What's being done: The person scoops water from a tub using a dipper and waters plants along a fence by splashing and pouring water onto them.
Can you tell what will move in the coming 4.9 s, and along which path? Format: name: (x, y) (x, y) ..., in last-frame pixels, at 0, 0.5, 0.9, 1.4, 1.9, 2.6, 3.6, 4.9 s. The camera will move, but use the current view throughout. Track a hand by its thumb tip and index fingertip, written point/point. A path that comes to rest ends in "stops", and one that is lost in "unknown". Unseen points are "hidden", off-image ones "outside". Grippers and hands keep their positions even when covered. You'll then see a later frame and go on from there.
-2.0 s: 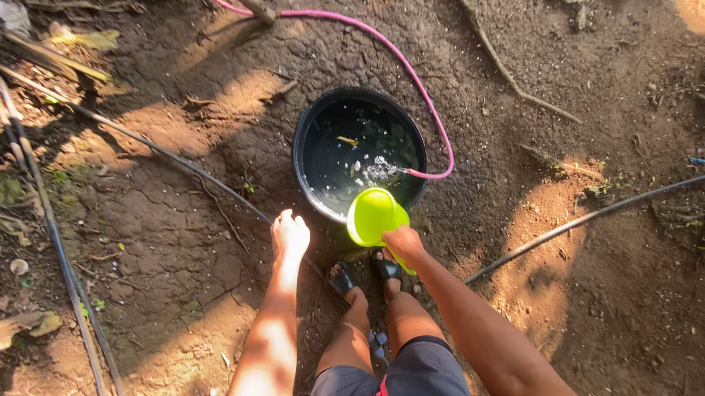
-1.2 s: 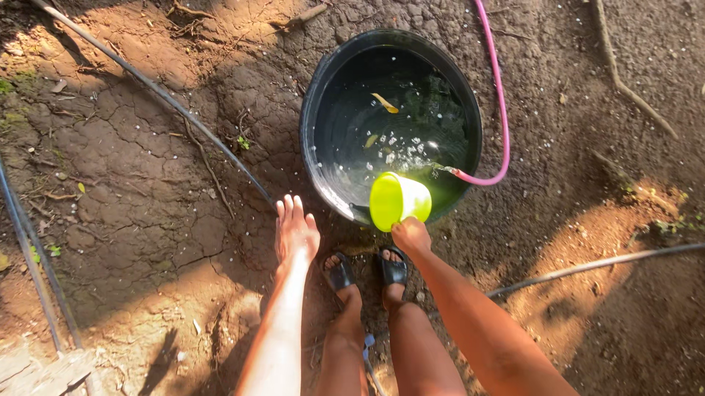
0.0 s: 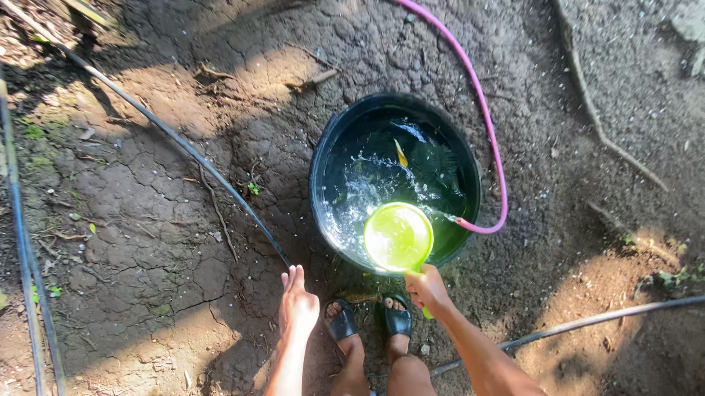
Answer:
lime green plastic dipper: (399, 238) (344, 253) (358, 317) outside outside outside outside outside
left hand: (305, 297)/(297, 265) (305, 287)/(287, 273) (320, 347)/(286, 315) outside outside outside outside outside
right hand: (407, 277)/(413, 285) (377, 304)/(376, 304) (415, 370)/(425, 372) outside outside outside outside outside

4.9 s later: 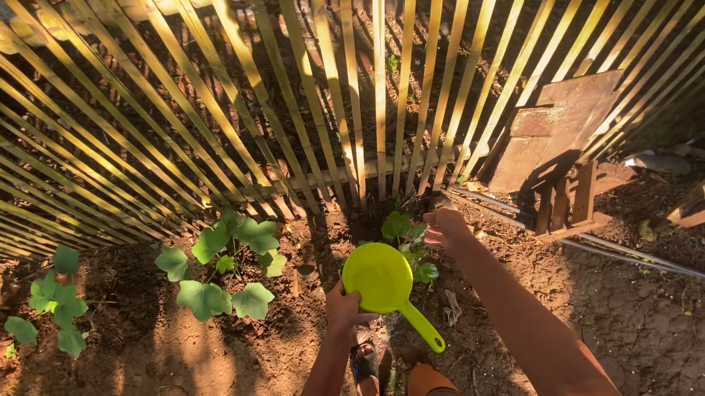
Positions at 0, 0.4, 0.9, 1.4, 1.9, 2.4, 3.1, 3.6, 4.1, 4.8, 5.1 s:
lime green plastic dipper: (378, 278) (392, 274) (391, 269) (382, 263) (378, 262) (389, 261) (380, 265) stops
left hand: (359, 296)/(351, 276) (373, 290)/(363, 270) (372, 285)/(360, 267) (366, 282)/(354, 265) (363, 281)/(348, 267) (373, 271)/(363, 261) (365, 285)/(349, 271) (365, 285)/(348, 270) (366, 279)/(353, 263) (368, 288)/(352, 273) (366, 286)/(349, 270)
right hand: (429, 215)/(425, 217) (381, 259)/(378, 264) (409, 208)/(416, 212) (431, 207)/(429, 206) (414, 200)/(410, 202) (378, 252)/(371, 257) (421, 209)/(414, 210) (427, 204)/(421, 207) (372, 246)/(375, 247) (403, 212)/(405, 212) (427, 205)/(422, 206)

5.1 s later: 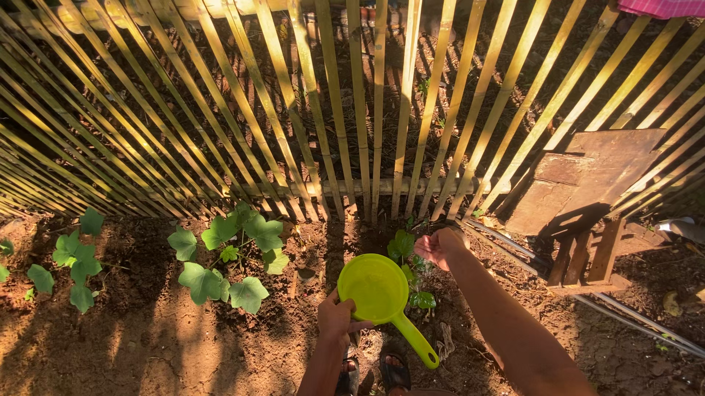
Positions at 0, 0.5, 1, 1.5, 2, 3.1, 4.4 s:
lime green plastic dipper: (373, 289) (373, 291) (376, 292) (369, 293) (372, 291) (368, 284) (330, 286)
left hand: (353, 306)/(340, 287) (353, 308)/(341, 289) (356, 303)/(348, 291) (351, 311)/(338, 294) (353, 308)/(340, 291) (348, 300)/(339, 283) (314, 306)/(303, 288)
right hand: (431, 237)/(426, 237) (417, 236)/(417, 243) (364, 282)/(362, 287) (404, 237)/(403, 238) (412, 240)/(408, 243) (413, 232)/(410, 234) (327, 254)/(319, 272)

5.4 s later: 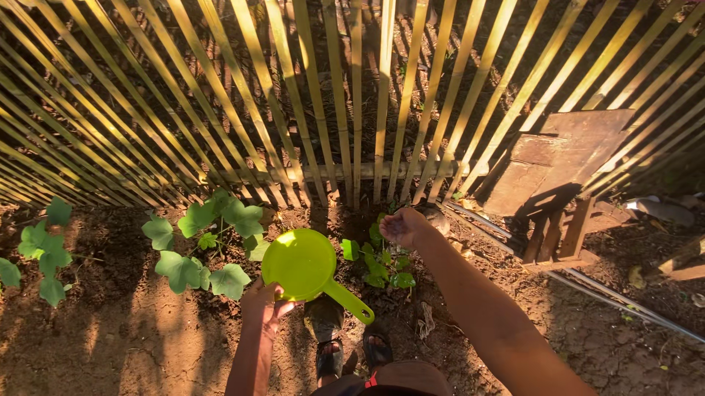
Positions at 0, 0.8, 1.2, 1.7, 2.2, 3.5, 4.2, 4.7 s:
lime green plastic dipper: (300, 265) (312, 257) (307, 266) (304, 269) (305, 266) (299, 263) (307, 263) (311, 255)
left hand: (281, 286)/(273, 276) (293, 277)/(282, 267) (293, 288)/(281, 270) (289, 293)/(275, 276) (289, 290)/(272, 278) (280, 284)/(275, 271) (286, 282)/(282, 272) (294, 275)/(286, 263)
right hand: (393, 216)/(388, 218) (353, 198)/(353, 201) (299, 246)/(296, 251) (295, 252)/(287, 269) (297, 223)/(293, 226) (406, 222)/(404, 219) (406, 212)/(400, 210) (386, 184)/(378, 190)

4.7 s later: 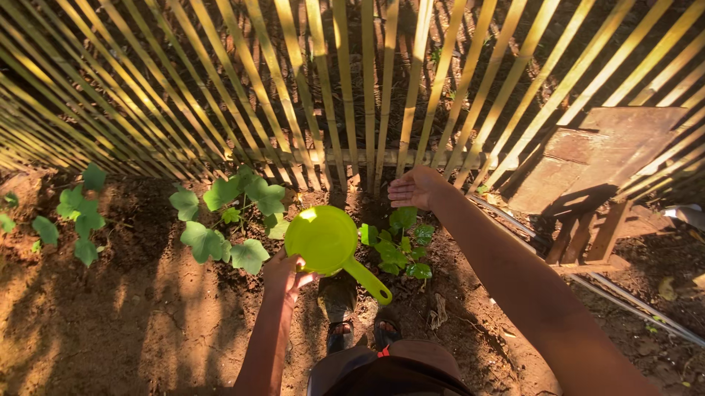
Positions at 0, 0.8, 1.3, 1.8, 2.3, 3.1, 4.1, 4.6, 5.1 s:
lime green plastic dipper: (322, 241) (316, 240) (310, 241) (311, 242) (323, 238) (330, 230) (345, 224) (345, 229) (353, 227)
left hand: (303, 258)/(298, 245) (298, 261)/(288, 244) (291, 267)/(277, 247) (292, 266)/(279, 249) (305, 260)/(292, 243) (309, 247)/(307, 233) (325, 246)/(317, 228) (323, 246)/(317, 231) (336, 245)/(327, 230)
right hand: (403, 178)/(394, 183) (304, 219)/(303, 228) (299, 231)/(296, 238) (301, 220)/(295, 226) (333, 179)/(326, 178) (420, 178)/(413, 176) (441, 208)/(443, 209) (434, 199)/(426, 205) (420, 174)/(409, 178)

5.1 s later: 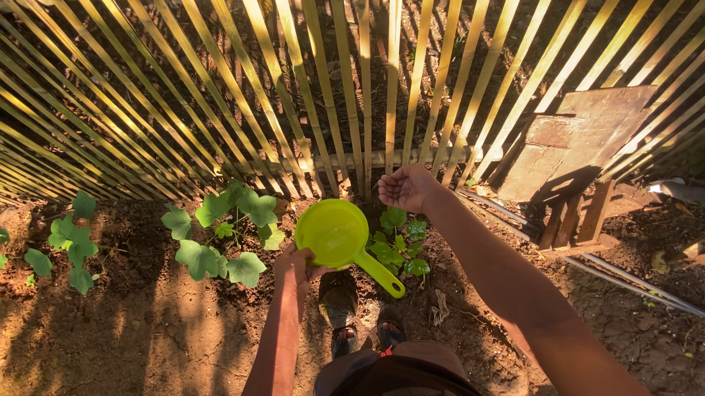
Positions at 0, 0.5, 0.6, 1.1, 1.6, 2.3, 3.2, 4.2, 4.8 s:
lime green plastic dipper: (333, 234) (333, 234) (329, 236) (320, 242) (324, 243) (328, 241) (323, 244) stops
left hand: (315, 255)/(306, 240) (313, 255)/(305, 240) (311, 257)/(302, 240) (302, 263)/(292, 248) (304, 262)/(296, 249) (308, 255)/(307, 247) (304, 264)/(300, 250) (299, 263)/(289, 248) (305, 264)/(296, 250)
right hand: (395, 175)/(385, 179) (333, 201)/(325, 211) (322, 211)/(316, 222) (312, 224)/(305, 236) (307, 222)/(300, 238) (347, 188)/(336, 189) (417, 203)/(411, 203) (332, 189)/(342, 205) (299, 234)/(300, 244)

